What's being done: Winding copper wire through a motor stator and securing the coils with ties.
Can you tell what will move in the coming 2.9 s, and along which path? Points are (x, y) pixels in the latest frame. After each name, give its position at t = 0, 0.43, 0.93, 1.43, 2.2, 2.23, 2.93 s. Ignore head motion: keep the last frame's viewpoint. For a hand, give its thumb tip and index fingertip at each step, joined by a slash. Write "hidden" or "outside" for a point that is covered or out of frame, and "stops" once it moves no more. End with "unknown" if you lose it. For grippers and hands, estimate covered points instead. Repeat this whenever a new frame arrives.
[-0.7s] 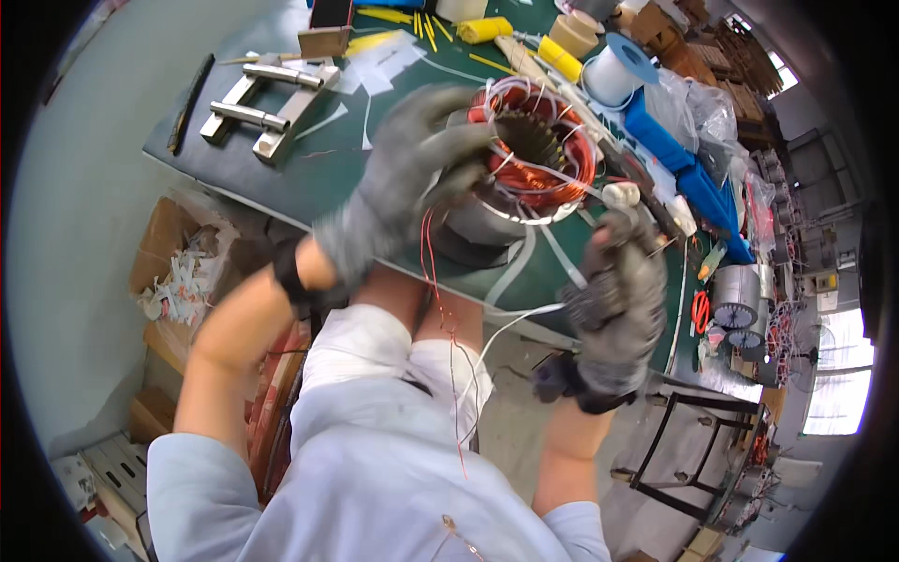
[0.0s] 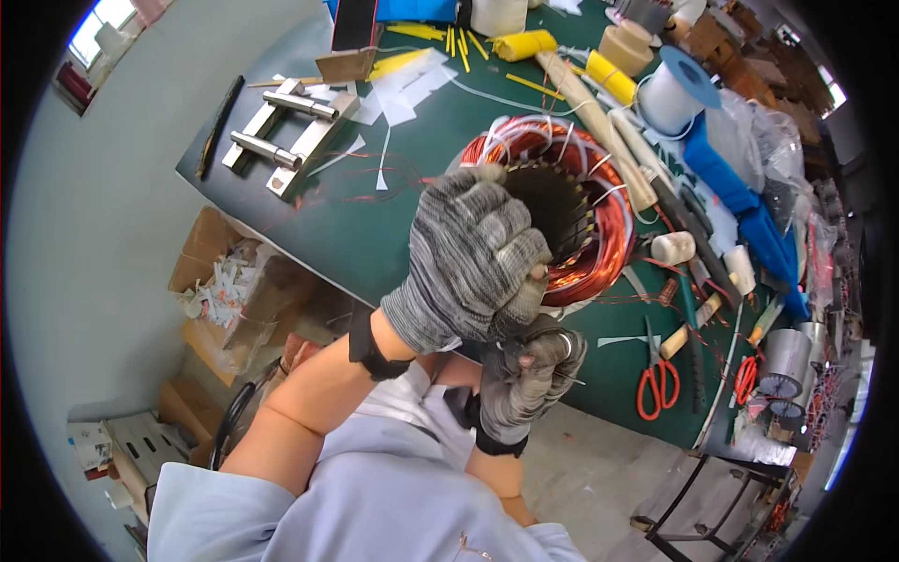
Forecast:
white binding cord: (565, 341) (538, 315) (587, 284) (525, 323) (518, 365) (516, 362) (462, 327)
left hand: (537, 258)/(529, 252) (523, 227)/(527, 209) (542, 260)/(541, 216) (524, 265)/(526, 224) (490, 263)/(515, 220) (487, 259)/(513, 216) (481, 249)/(511, 207)
right hand: (503, 342)/(529, 345) (580, 296)/(570, 267) (563, 284)/(569, 269) (529, 345)/(499, 322) (572, 465)/(588, 450) (576, 446)/(597, 425) (514, 311)/(545, 276)

